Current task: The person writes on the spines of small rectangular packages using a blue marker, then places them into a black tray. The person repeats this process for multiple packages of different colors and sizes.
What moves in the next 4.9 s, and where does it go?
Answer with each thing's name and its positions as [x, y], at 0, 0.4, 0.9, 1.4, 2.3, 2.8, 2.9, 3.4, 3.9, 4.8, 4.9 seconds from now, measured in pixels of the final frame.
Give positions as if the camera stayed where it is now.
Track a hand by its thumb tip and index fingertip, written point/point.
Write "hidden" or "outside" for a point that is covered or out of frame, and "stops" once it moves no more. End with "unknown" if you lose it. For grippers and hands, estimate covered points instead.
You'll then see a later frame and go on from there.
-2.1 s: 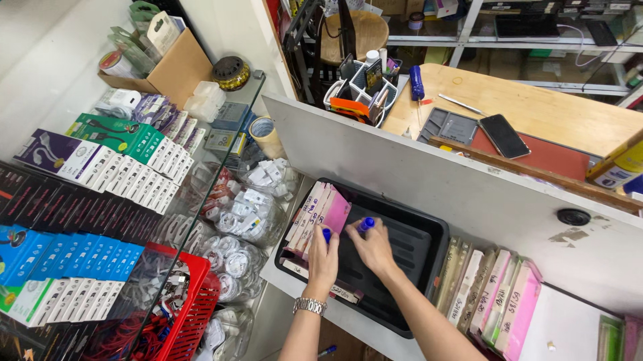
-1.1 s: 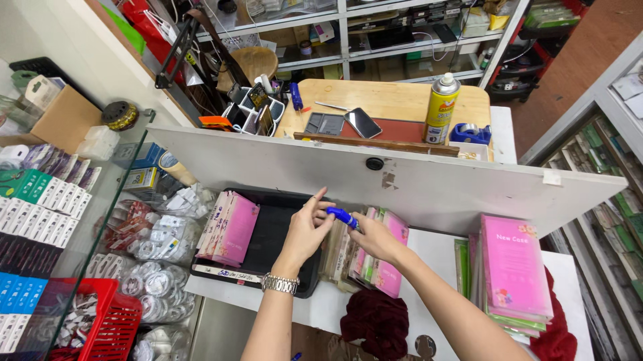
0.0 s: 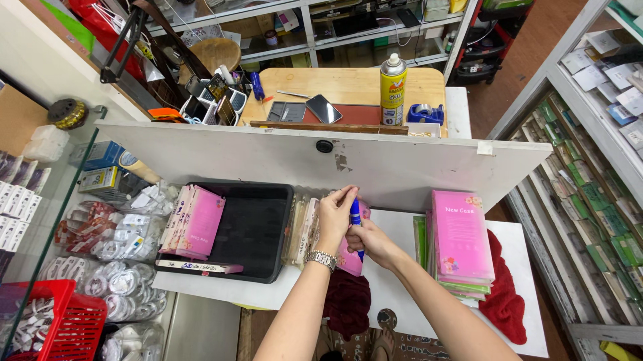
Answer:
blue marker: [358, 231] [393, 213] [409, 218] [367, 206] [334, 207] [335, 204] [338, 203] [336, 204] [342, 196] stops
blue marker cap: [355, 207] [411, 206] [431, 215] [392, 208] [348, 197] [350, 197] [354, 197] [350, 195] [357, 187] stops
pink phone case package: [354, 241] [355, 235] [377, 233] [330, 210] [315, 216] stops
left hand: [355, 190]/[357, 188] [352, 244]/[339, 226] [370, 258]/[359, 234] [316, 229]/[318, 217] [304, 236]/[306, 224] stops
right hand: [346, 229]/[355, 233] [378, 212]/[373, 218] [385, 221]/[389, 219] [339, 209]/[342, 202] [309, 217]/[316, 214] [309, 215]/[317, 214] [312, 211]/[319, 211] [313, 214]/[319, 213] [317, 204]/[323, 204] stops

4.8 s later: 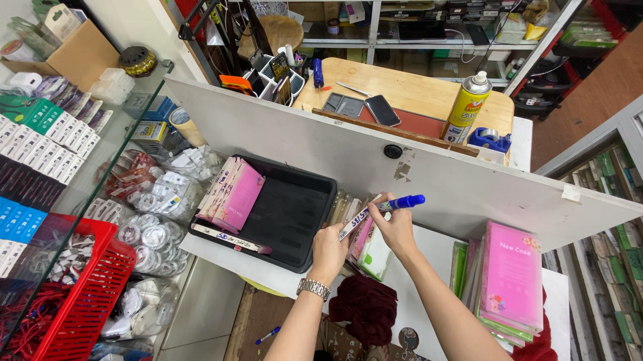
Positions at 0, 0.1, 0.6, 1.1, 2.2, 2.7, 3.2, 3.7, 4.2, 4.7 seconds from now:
blue marker: [396, 205] [393, 204] [392, 203] [326, 205] [324, 197] [410, 242] [421, 249] [425, 251] [439, 241] [380, 228]
blue marker cap: [414, 201] [410, 201] [407, 196] [334, 208] [328, 204] [412, 245] [419, 254] [420, 257] [441, 254] [375, 239]
pink phone case package: [360, 217] [359, 217] [359, 218] [280, 181] [250, 200] stops
green phone case package: [376, 252] [376, 252] [376, 252] [376, 252] [376, 252] [392, 240] [412, 242] [409, 258] stops
pink phone case package: [360, 240] [360, 240] [360, 240] [360, 240] [360, 240] [360, 240] [360, 240] [384, 237] [392, 228] [368, 206]
left hand: [346, 235]/[349, 227] [346, 235]/[347, 227] [347, 235]/[348, 227] [274, 198]/[271, 192] [300, 197]/[296, 192] [385, 262]/[376, 247] [408, 277]/[402, 256] [373, 251]/[360, 229] [376, 248]/[375, 238] [381, 251]/[373, 229]
right hand: [369, 204]/[376, 205] [368, 206]/[375, 207] [369, 208]/[375, 210] [310, 202]/[310, 196] [314, 190]/[315, 183] [399, 239]/[407, 234] [406, 243]/[418, 236] [420, 252]/[428, 239] [427, 222]/[430, 212] [361, 224]/[380, 207]

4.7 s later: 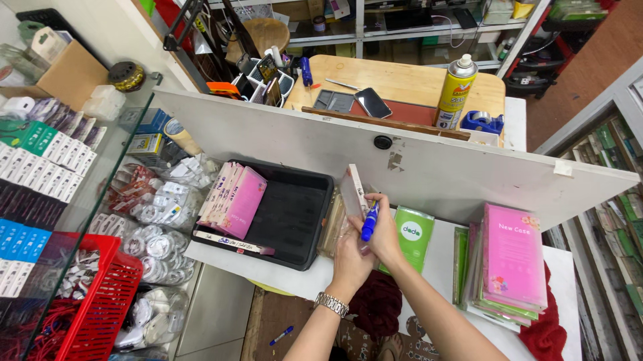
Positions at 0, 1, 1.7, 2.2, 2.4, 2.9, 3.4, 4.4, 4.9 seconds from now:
blue marker: [371, 220] [364, 196] [365, 195] [367, 193] [371, 191] [369, 193] [372, 191] [378, 187] [385, 186]
blue marker cap: [367, 232] [382, 188] [382, 189] [383, 187] [390, 184] [386, 186] [389, 184] [393, 180] [406, 193]
pink phone case package: [355, 199] [334, 213] [334, 212] [336, 211] [337, 209] [337, 209] [340, 207] [342, 205] [339, 199]
left hand: [373, 242]/[363, 222] [336, 217]/[331, 215] [336, 216]/[332, 213] [336, 216]/[332, 213] [336, 216]/[331, 212] [336, 216]/[332, 210] [337, 216]/[333, 211] [336, 216]/[333, 211] [330, 208]/[326, 203]
right hand: [351, 218]/[369, 199] [342, 202]/[351, 200] [343, 201]/[351, 200] [347, 199]/[353, 200] [349, 196]/[356, 198] [348, 197]/[354, 198] [351, 196]/[357, 197] [356, 193]/[362, 195] [360, 179]/[363, 173]

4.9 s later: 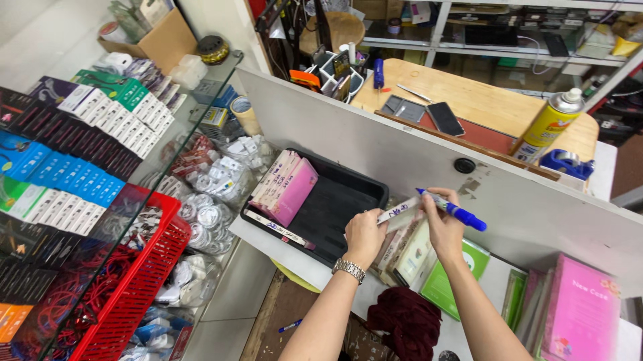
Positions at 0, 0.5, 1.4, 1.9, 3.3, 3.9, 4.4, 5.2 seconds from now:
blue marker: [451, 210] [333, 202] [400, 213] [429, 261] [490, 252] [464, 244] [467, 244] [473, 242]
blue marker cap: [473, 222] [335, 204] [398, 221] [431, 263] [526, 269] [493, 244] [495, 241] [502, 243]
pink phone case package: [396, 212] [302, 177] [300, 198] stops
clear yellowish phone case package: [414, 255] [414, 255] [414, 255] [421, 242] [428, 244] [436, 245] stops
left hand: [385, 219]/[382, 213] [301, 189]/[296, 182] [372, 208]/[370, 207] [405, 265]/[398, 251] [402, 261]/[405, 244] [407, 258]/[411, 244] [409, 257]/[413, 242] [413, 256]/[416, 243]
right hand: [426, 197]/[429, 191] [322, 201]/[324, 193] [392, 203]/[394, 197] [418, 259]/[422, 251] [457, 240]/[454, 229] [432, 242]/[437, 240] [435, 244]/[438, 243] [441, 240]/[445, 241]

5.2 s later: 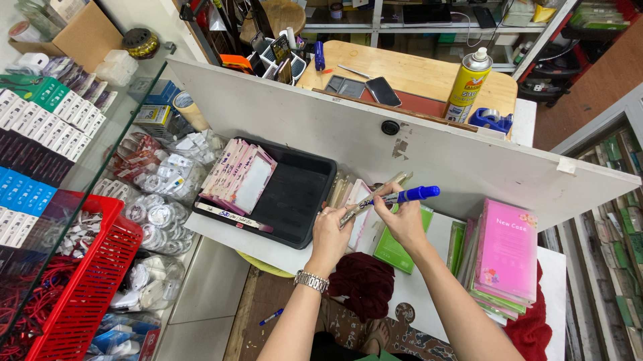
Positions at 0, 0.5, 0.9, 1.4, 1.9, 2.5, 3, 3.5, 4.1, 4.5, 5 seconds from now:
blue marker: [403, 196] [411, 192] [410, 191] [413, 187] [420, 181] [417, 179] [425, 173] [422, 174] [422, 172] [419, 169] [414, 165]
blue marker cap: [427, 193] [439, 190] [436, 189] [440, 185] [446, 179] [442, 179] [452, 171] [447, 171] [446, 170] [443, 165] [439, 168]
clear yellowish phone case package: [371, 201] [369, 200] [369, 199] [368, 199] [369, 195] [367, 192] [370, 189] [369, 190] [368, 190] [365, 188] [351, 185]
left hand: [353, 217]/[355, 205] [352, 218]/[354, 204] [352, 218]/[353, 204] [352, 216]/[354, 202] [351, 212]/[353, 198] [349, 211]/[350, 198] [348, 209]/[350, 197] [348, 209]/[350, 196] [346, 208]/[348, 196] [345, 206]/[345, 195] [333, 202]/[333, 190]
right hand: [375, 198]/[379, 198] [379, 191]/[381, 190] [382, 191]/[386, 192] [385, 186]/[388, 187] [390, 178]/[393, 180] [387, 177]/[391, 179] [395, 171]/[397, 173] [392, 172]/[395, 174] [392, 171]/[396, 173] [391, 170]/[395, 173] [384, 158]/[385, 159]

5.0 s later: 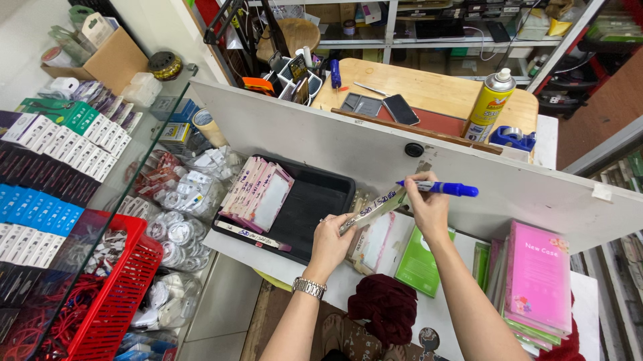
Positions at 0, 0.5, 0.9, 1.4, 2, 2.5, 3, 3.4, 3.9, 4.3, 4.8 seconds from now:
blue marker: [438, 188] [371, 217] [400, 222] [420, 238] [426, 243] [461, 232] [442, 211] [438, 212] [446, 210] stops
blue marker cap: [465, 191] [376, 229] [403, 234] [423, 249] [426, 256] [486, 247] [463, 205] [457, 206] [468, 204] stops
clear yellowish phone case package: [376, 209] [328, 211] [332, 211] [338, 218] stops
pink and white phone case package: [379, 241] [379, 241] [379, 241] [381, 241] [393, 214] [394, 218] [407, 222] stops
left hand: [356, 224]/[355, 212] [323, 234]/[318, 221] [329, 226]/[320, 221] [375, 252]/[366, 235] [394, 227]/[376, 197] [391, 236]/[385, 227] [397, 238]/[395, 226] stops
right hand: [407, 180]/[408, 180] [357, 203]/[357, 194] [388, 211]/[390, 201] [408, 224]/[408, 215] [415, 235]/[420, 223] [435, 220]/[427, 210] [412, 218]/[418, 216] [409, 220]/[415, 218] [414, 214]/[420, 216] stops

